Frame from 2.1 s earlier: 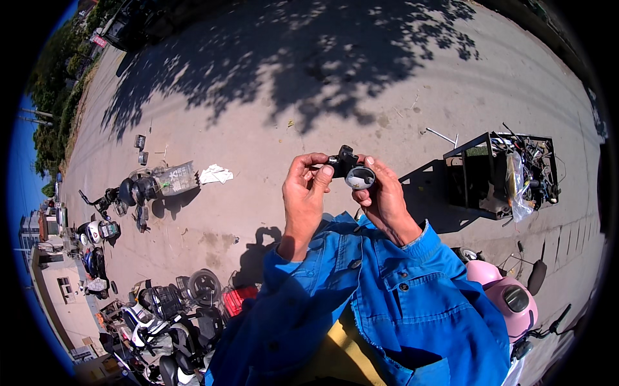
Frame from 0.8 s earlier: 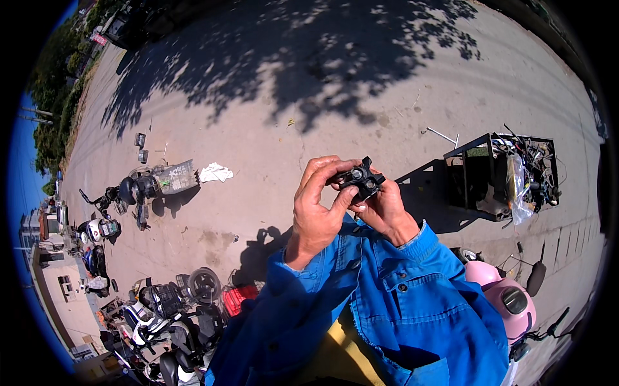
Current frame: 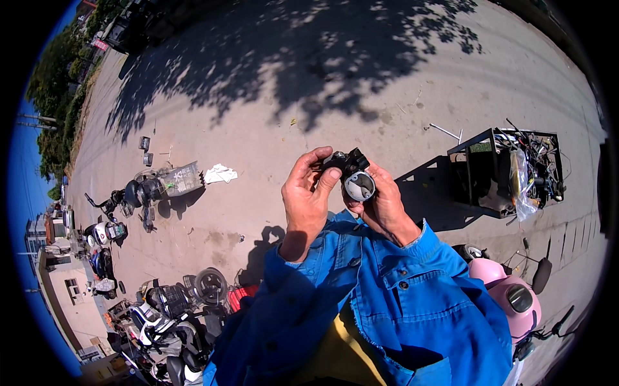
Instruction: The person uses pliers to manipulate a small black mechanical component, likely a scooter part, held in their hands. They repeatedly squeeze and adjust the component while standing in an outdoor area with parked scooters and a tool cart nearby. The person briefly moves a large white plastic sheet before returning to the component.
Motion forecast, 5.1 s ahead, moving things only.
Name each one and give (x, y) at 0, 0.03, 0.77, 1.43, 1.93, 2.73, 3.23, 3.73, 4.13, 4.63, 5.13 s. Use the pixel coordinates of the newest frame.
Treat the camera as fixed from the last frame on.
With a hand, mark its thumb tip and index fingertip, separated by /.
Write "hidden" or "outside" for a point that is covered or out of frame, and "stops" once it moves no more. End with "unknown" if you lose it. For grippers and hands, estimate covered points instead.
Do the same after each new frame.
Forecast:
small black mechanical component with round silver end: (351, 173) (351, 173) (352, 176) (352, 178) (360, 178) (360, 179) (359, 179) (363, 179) (361, 177) (357, 171) (355, 171)
left hand: (336, 169)/(327, 150) (337, 169)/(327, 150) (340, 177)/(321, 157) (347, 185)/(328, 165) (356, 187)/(336, 166) (358, 188)/(337, 172) (358, 189)/(336, 172) (363, 197)/(340, 171) (358, 198)/(342, 169) (346, 189)/(345, 165) (340, 186)/(340, 165)
right hand: (365, 163)/(346, 162) (366, 164)/(347, 162) (385, 160)/(345, 175) (377, 164)/(341, 186) (385, 159)/(347, 187) (379, 161)/(347, 187) (378, 160)/(344, 188) (383, 159)/(346, 187) (384, 158)/(344, 170) (385, 158)/(348, 152) (382, 160)/(351, 148)

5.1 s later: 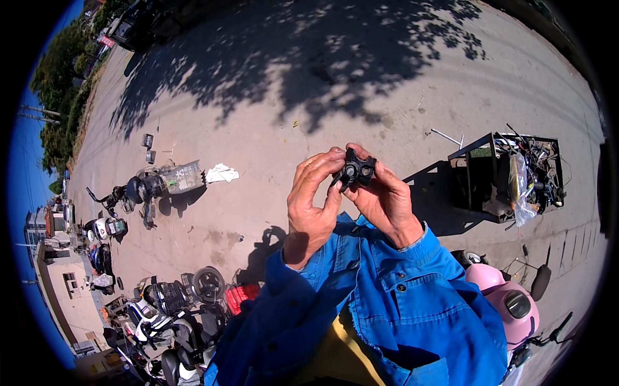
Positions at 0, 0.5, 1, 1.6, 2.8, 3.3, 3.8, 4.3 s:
left hand: (340, 184)/(341, 163) (337, 183)/(341, 158) (332, 180)/(337, 156) (329, 177)/(332, 153) (332, 178)/(328, 158) (338, 179)/(332, 160) (348, 184)/(338, 162) (352, 186)/(338, 162)
right hand: (381, 159)/(352, 147) (384, 161)/(357, 144) (380, 165)/(359, 141) (376, 168)/(367, 136) (368, 181)/(372, 137) (375, 175)/(366, 139) (378, 167)/(355, 151) (375, 167)/(346, 159)

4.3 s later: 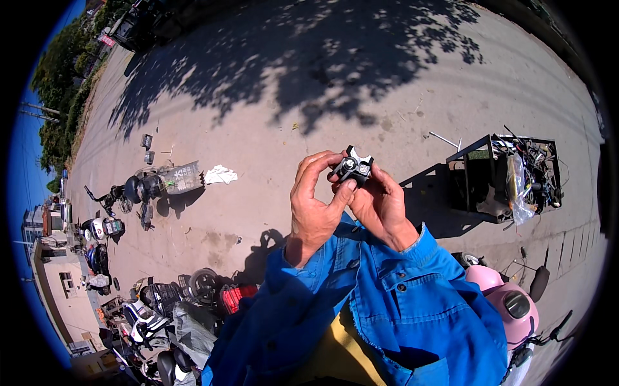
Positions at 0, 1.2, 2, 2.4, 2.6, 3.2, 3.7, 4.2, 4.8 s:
small black mechanical component with round silver end: (353, 167) (348, 172) (345, 169) (342, 169) (341, 171) (334, 176) (334, 179) (335, 181) (331, 188)
left hand: (352, 182)/(339, 159) (351, 184)/(335, 160) (351, 177)/(334, 153) (344, 170)/(332, 150) (343, 169)/(332, 149) (332, 168)/(325, 149) (324, 166)/(325, 150) (322, 166)/(329, 158) (317, 169)/(332, 165)
right hand: (375, 164)/(346, 156) (371, 164)/(338, 163) (368, 164)/(334, 161) (365, 166)/(333, 163) (363, 168)/(332, 165) (360, 174)/(332, 166) (356, 180)/(330, 170) (356, 183)/(331, 175) (347, 196)/(328, 179)

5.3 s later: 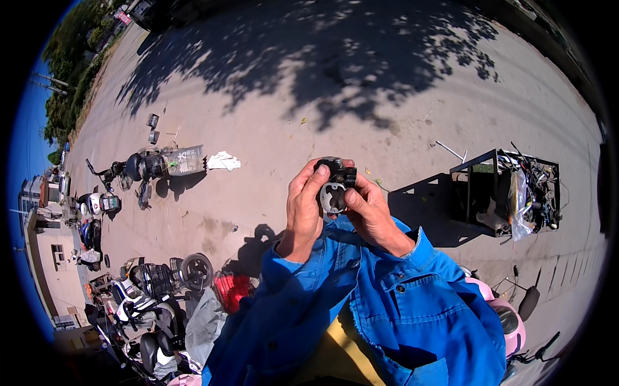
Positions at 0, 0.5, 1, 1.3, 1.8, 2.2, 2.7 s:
small black mechanical component with round silver end: (335, 185) (333, 177) (341, 149) (317, 155) (241, 203) (186, 227) (167, 215)
left hand: (321, 164)/(339, 161) (322, 155)/(338, 154) (327, 129)/(346, 129) (300, 142)/(319, 140) (231, 203)/(236, 192) (180, 229)/(181, 221) (163, 219)/(164, 210)
right hand: (352, 192)/(331, 177) (346, 184)/(331, 172) (389, 171)/(376, 163) (382, 172)/(374, 171) (294, 152)/(291, 148) (215, 168)/(213, 168) (178, 151)/(178, 152)

